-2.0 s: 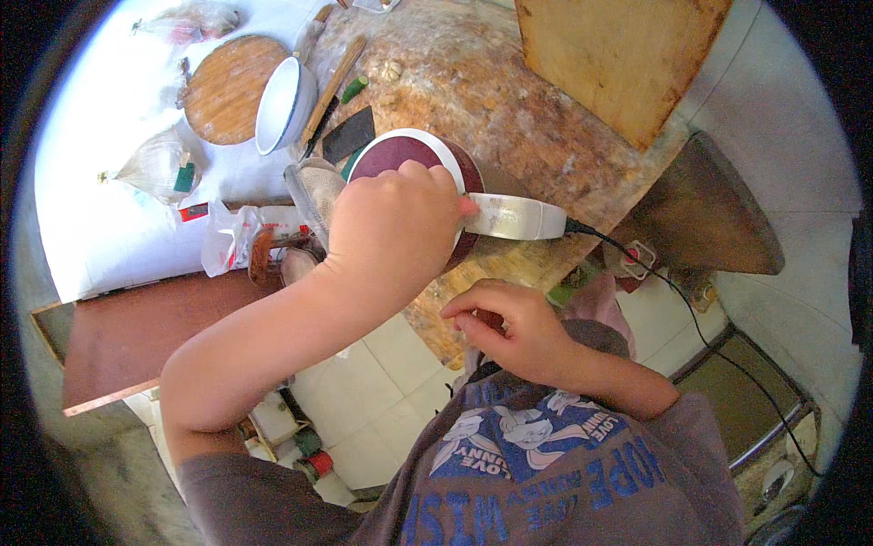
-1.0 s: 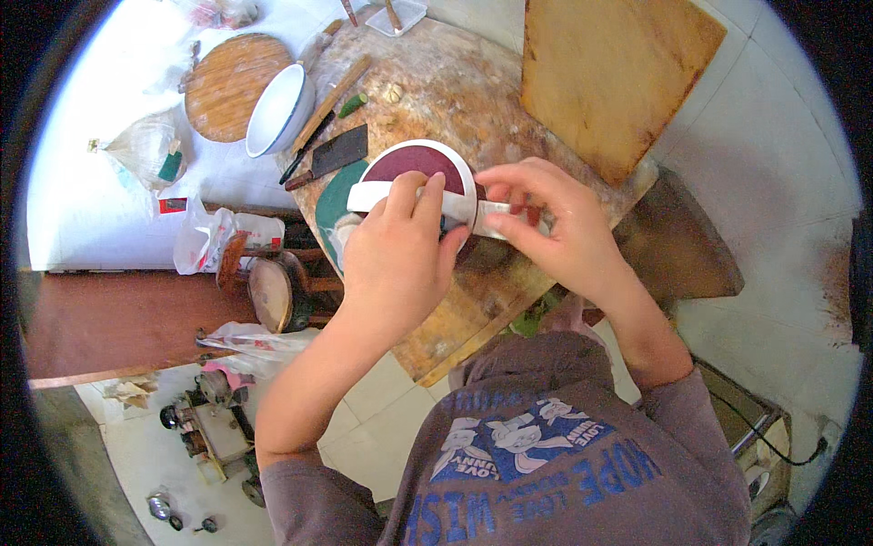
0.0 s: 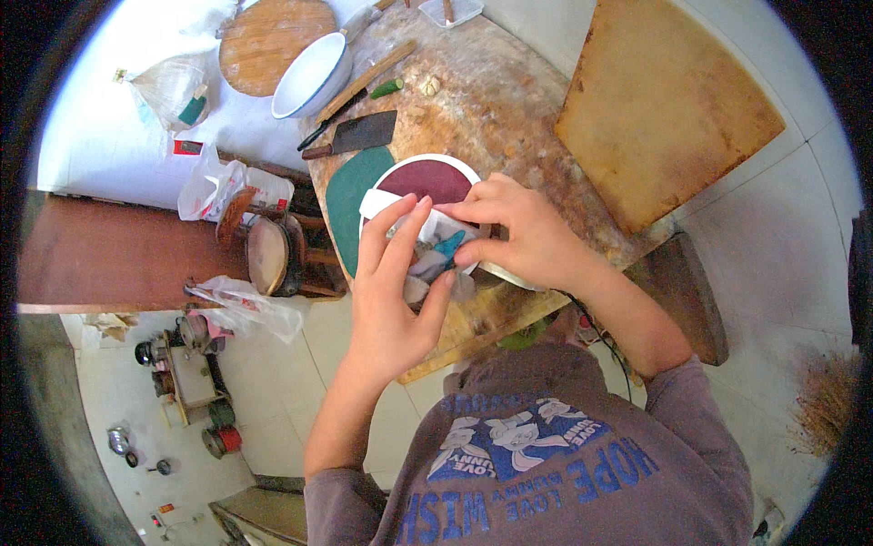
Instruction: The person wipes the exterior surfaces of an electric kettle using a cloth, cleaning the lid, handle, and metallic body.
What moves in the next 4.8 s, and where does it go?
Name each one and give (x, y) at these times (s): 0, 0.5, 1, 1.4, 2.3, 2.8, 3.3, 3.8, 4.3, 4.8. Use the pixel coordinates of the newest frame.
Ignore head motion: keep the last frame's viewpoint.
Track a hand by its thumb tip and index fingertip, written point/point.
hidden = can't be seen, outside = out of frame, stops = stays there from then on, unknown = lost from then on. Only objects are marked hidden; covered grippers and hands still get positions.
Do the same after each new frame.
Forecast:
grey cloth with blue patch: (439, 255) (452, 236) (474, 222) (444, 246) (479, 225) (460, 237) (483, 204) (490, 207) (484, 201) (488, 214)
left hand: (445, 276)/(434, 203) (465, 252)/(440, 200) (470, 217)/(445, 211) (449, 255)/(435, 196) (471, 234)/(445, 217) (466, 247)/(450, 213) (467, 217)/(453, 205) (472, 220)/(456, 216) (462, 223)/(457, 196) (474, 229)/(465, 220)
right hand: (464, 263)/(443, 211) (463, 218)/(453, 209) (467, 198)/(456, 190) (479, 241)/(468, 220) (459, 206)/(454, 203) (470, 184)/(454, 194) (462, 170)/(455, 187) (460, 176)/(458, 193) stops

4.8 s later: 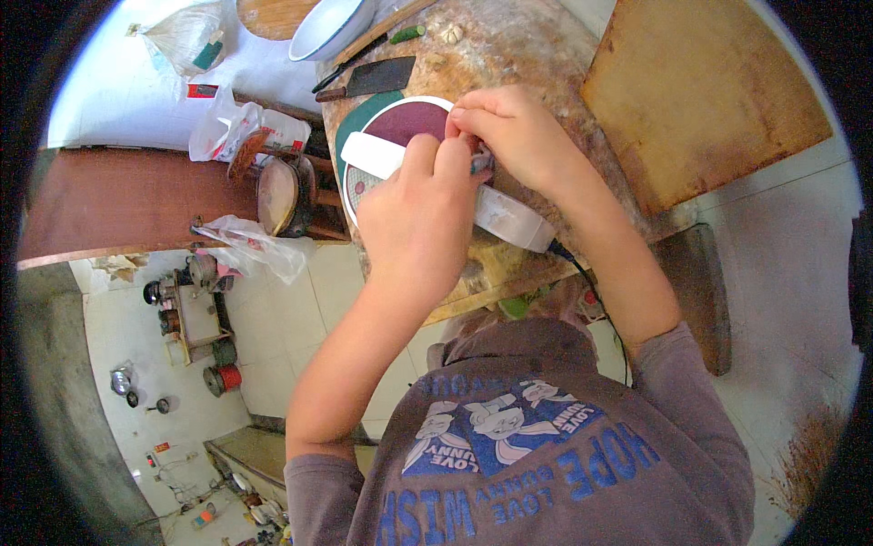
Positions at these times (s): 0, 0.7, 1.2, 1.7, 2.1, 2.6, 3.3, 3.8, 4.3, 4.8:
grey cloth with blue patch: (480, 164) (457, 200) (445, 211) (472, 162) (443, 213) (472, 175) (429, 259) (452, 199) (468, 186) (424, 176)
left hand: (464, 179)/(452, 168) (448, 215)/(453, 182) (447, 218)/(443, 158) (465, 170)/(448, 165) (437, 212)/(451, 163) (460, 184)/(459, 156) (407, 266)/(415, 251) (448, 198)/(438, 192) (459, 196)/(454, 186) (428, 176)/(425, 165)

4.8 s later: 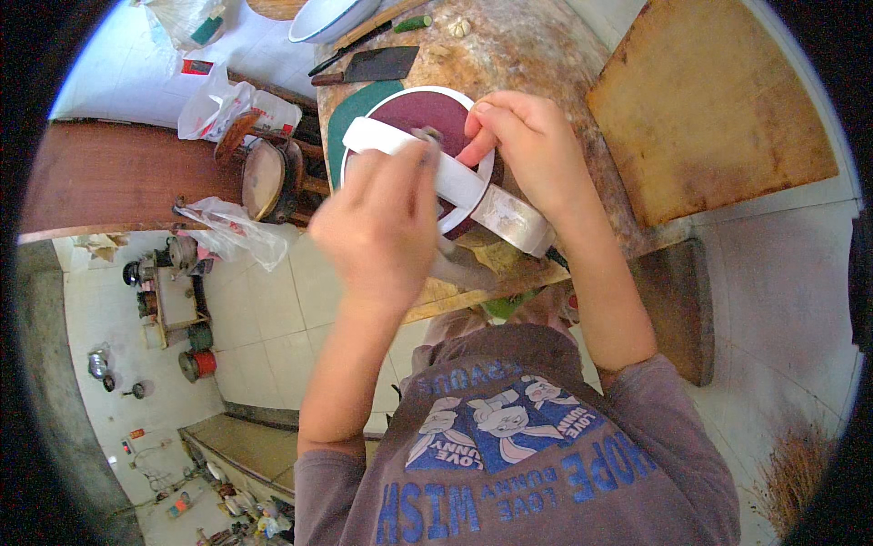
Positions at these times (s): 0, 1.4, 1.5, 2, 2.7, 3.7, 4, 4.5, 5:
grey cloth with blue patch: (434, 171) (482, 212) (479, 209) (444, 174) (457, 254) (418, 195) (404, 191) (384, 184) (428, 164)
left hand: (437, 171)/(436, 160) (444, 214)/(457, 199) (447, 217)/(462, 203) (436, 173)/(434, 156) (440, 200)/(441, 184) (407, 175)/(407, 162) (402, 169)/(395, 158) (382, 149)/(374, 139) (441, 148)/(427, 142)

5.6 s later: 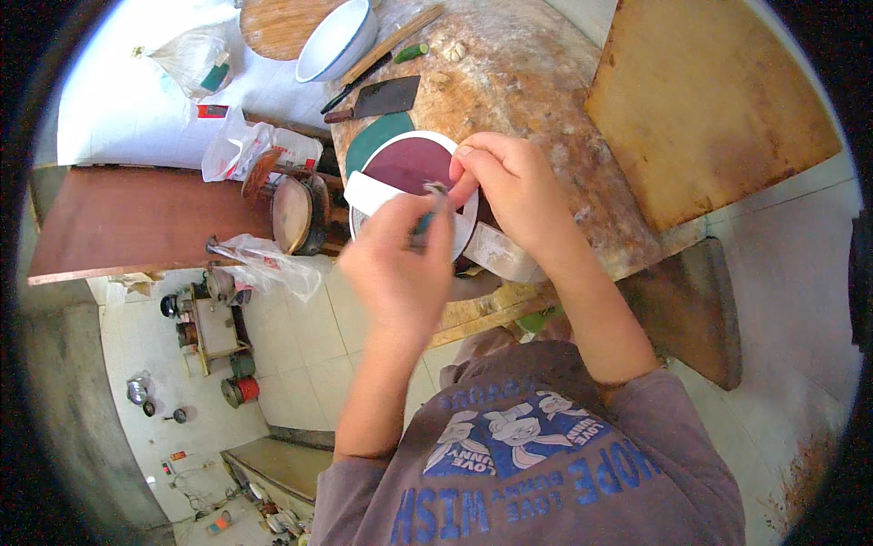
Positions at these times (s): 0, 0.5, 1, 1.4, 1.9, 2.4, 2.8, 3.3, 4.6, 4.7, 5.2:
grey cloth with blue patch: (427, 218) (433, 234) (452, 259) (475, 231) (448, 254) (457, 254) (465, 243) (386, 305) (395, 332) (402, 335) (634, 280)
left hand: (436, 202)/(423, 209) (424, 236)/(424, 228) (439, 267)/(444, 255) (464, 250)/(464, 245) (446, 264)/(443, 253) (451, 264)/(453, 257) (457, 266)/(462, 251) (384, 298)/(379, 295) (395, 356)/(389, 348) (401, 369)/(398, 364) (355, 210)/(355, 192)
right hand: (465, 150)/(457, 176) (467, 151)/(461, 179) (465, 152)/(461, 180) (465, 150)/(460, 178) (460, 148)/(455, 176) (462, 147)/(456, 178) (466, 152)/(457, 173) (492, 144)/(483, 167) (399, 374)/(434, 307) (415, 368)/(432, 318) (600, 231)/(623, 204)

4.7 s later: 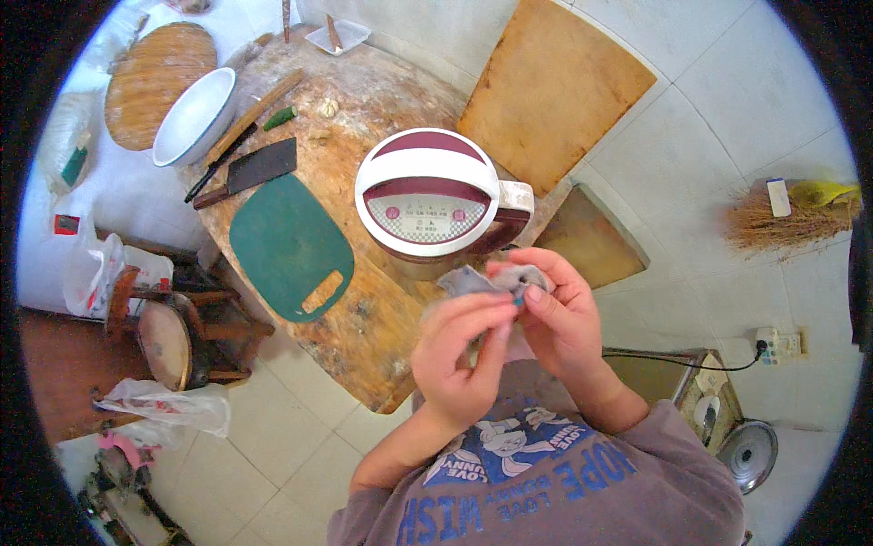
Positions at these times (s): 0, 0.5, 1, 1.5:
grey cloth with blue patch: (494, 283) (615, 158) (468, 152) (483, 193)
left hand: (502, 323)/(511, 307) (414, 175)/(415, 156) (421, 132)/(409, 156) (417, 137)/(406, 163)
right hand: (533, 291)/(515, 248) (591, 142)/(593, 128) (474, 157)/(466, 156) (499, 192)/(495, 193)

